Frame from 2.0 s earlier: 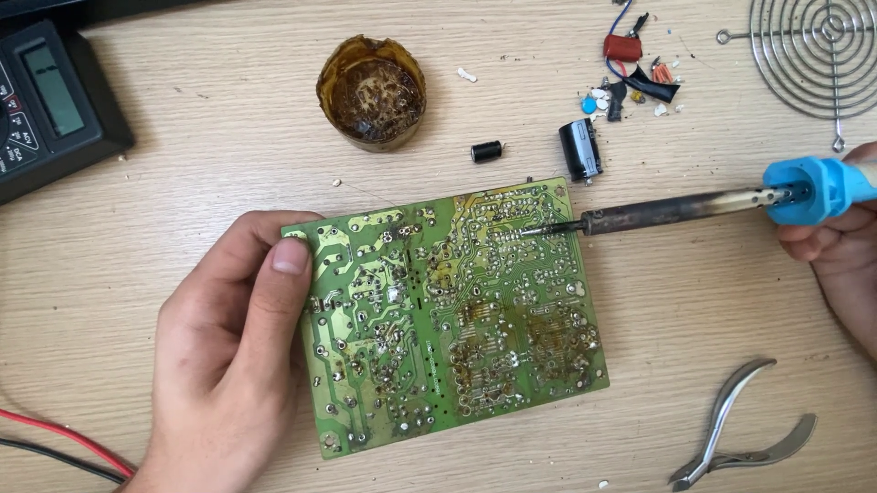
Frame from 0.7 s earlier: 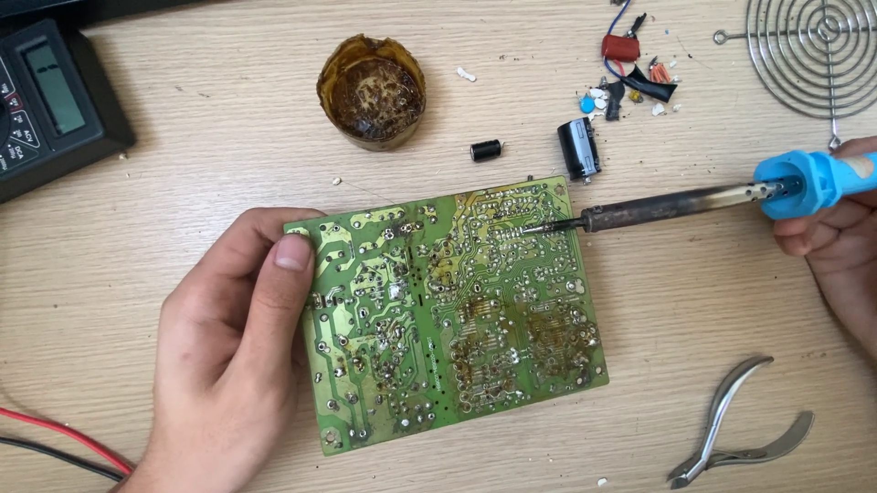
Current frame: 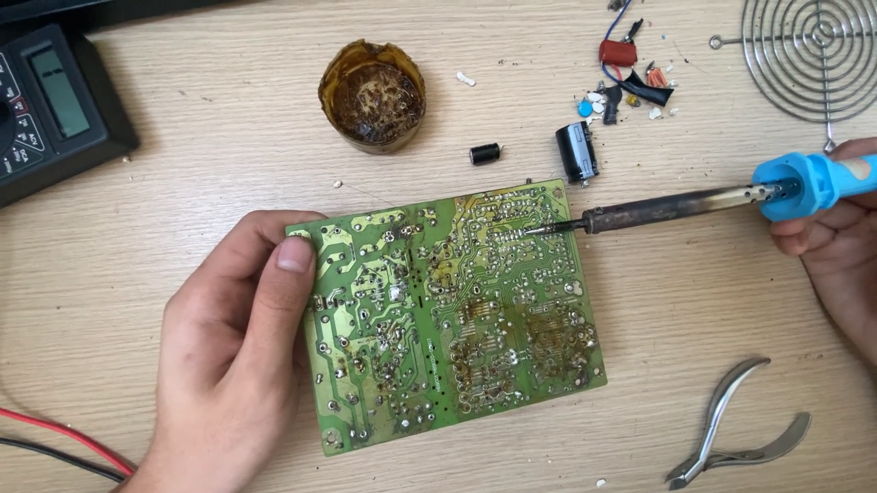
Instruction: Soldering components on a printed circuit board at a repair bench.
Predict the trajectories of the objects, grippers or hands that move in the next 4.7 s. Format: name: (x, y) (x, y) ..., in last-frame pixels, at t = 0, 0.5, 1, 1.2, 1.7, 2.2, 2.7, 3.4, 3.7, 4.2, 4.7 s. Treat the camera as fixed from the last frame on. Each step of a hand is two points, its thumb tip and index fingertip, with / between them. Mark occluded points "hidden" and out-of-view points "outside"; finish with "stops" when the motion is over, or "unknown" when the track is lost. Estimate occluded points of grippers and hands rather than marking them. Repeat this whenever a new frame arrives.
right hand: outside/(830, 165) outside/(823, 164) outside/(817, 165) outside/(818, 166) outside/(818, 166) outside/(823, 163) outside/(820, 168) outside/(846, 156) outside/(846, 157) outside/(829, 168) outside/(829, 169)

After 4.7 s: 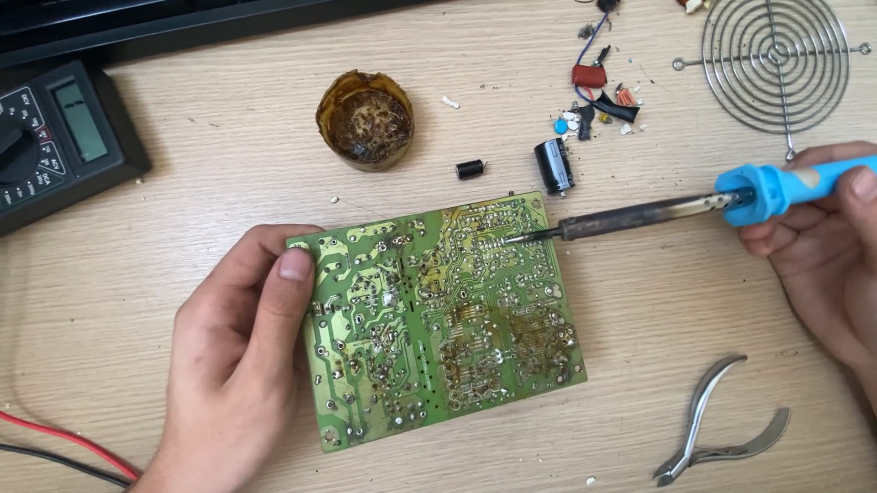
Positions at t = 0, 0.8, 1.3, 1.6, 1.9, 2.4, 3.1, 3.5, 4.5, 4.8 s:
right hand: (849, 185)/(794, 178) (853, 185)/(796, 172) (852, 180)/(797, 174) (849, 188)/(794, 174) (851, 191)/(801, 173) (847, 199)/(799, 177) (855, 212)/(803, 179) (853, 218)/(801, 180) (851, 200)/(806, 177) (856, 193)/(812, 176)

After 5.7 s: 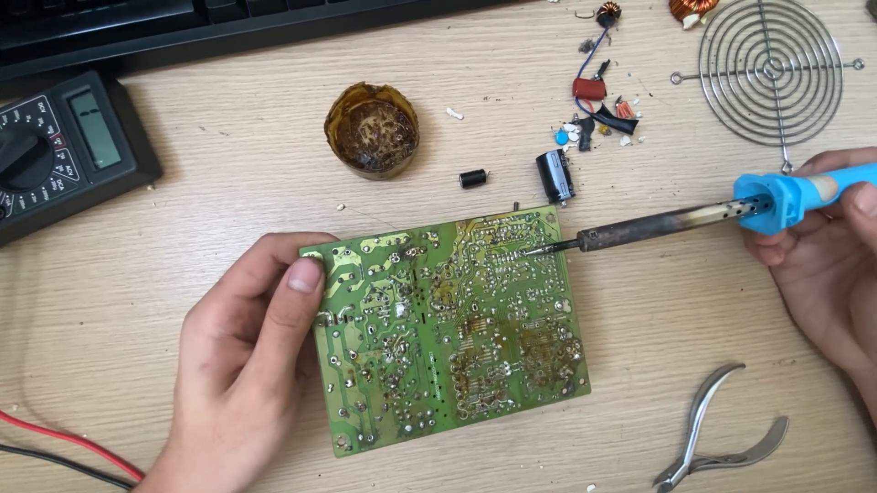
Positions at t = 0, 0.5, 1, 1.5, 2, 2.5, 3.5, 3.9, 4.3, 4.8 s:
blue-handled soldering iron: (724, 211) (728, 221) (749, 215) (743, 215) (729, 204) (730, 193) (722, 221) (722, 223) (719, 241) (718, 238)
left hand: (313, 273)/(349, 257) (315, 283)/(343, 264) (307, 293)/(332, 259) (309, 285)/(334, 259) (316, 275)/(348, 261) (319, 273)/(352, 263) (323, 274)/(359, 269) (324, 272)/(361, 266) (317, 266)/(356, 265) (312, 266)/(349, 261)
right hand: (852, 192)/(815, 183) (856, 198)/(811, 184) outside/(854, 175) outside/(845, 177) (871, 186)/(836, 170) (869, 188)/(836, 168) (867, 185)/(814, 187) (867, 186)/(805, 199) (871, 192)/(808, 211) (864, 189)/(804, 209)

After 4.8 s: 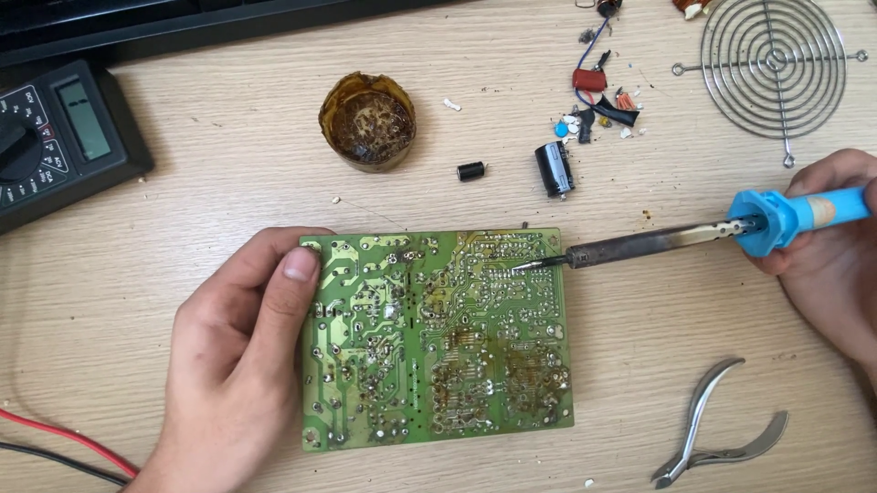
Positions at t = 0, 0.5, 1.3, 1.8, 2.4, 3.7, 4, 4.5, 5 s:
right hand: (864, 178)/(804, 200) (875, 192)/(805, 204) (876, 197)/(807, 201) (873, 189)/(809, 201) (874, 191)/(805, 199) (870, 190)/(804, 197) (870, 189)/(807, 193) (873, 183)/(805, 195) (872, 200)/(804, 200)

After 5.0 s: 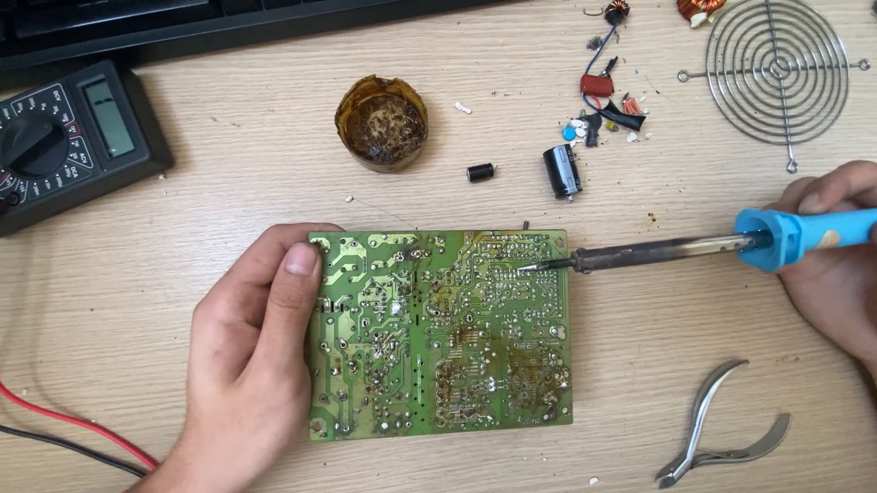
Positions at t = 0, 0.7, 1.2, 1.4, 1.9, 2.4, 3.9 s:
green printed circuit board: (440, 331) (438, 328) (438, 330) (438, 327) (438, 338) (449, 379) (447, 393)
blue-handled soldering iron: (724, 245) (720, 253) (718, 251) (724, 249) (737, 166) (741, 266) (725, 271)
left hand: (308, 253)/(352, 250) (305, 249)/(350, 251) (305, 251)/(350, 250) (307, 250)/(350, 252) (308, 254)/(357, 252) (354, 268)/(393, 281) (365, 270)/(369, 319)
right hand: outside/(811, 212) (857, 270)/(836, 244) (869, 251)/(831, 232) outside/(836, 221) (843, 135)/(843, 138) (875, 199)/(814, 197) (847, 198)/(791, 208)

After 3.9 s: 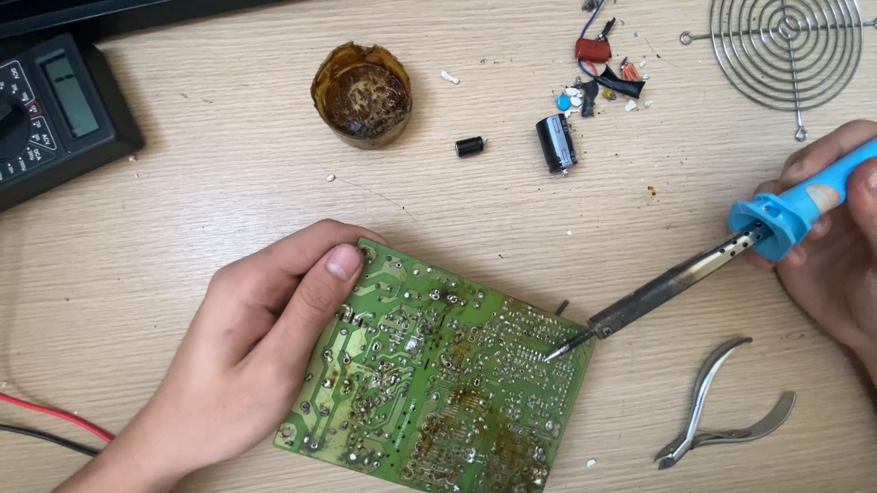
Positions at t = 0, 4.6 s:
green printed circuit board: (441, 383) (443, 354)
blue-handled soldering iron: (730, 251) (751, 247)
left hand: (352, 258)/(359, 308) (374, 271)/(348, 310)
right hand: (862, 170)/(801, 183) (777, 234)/(810, 208)

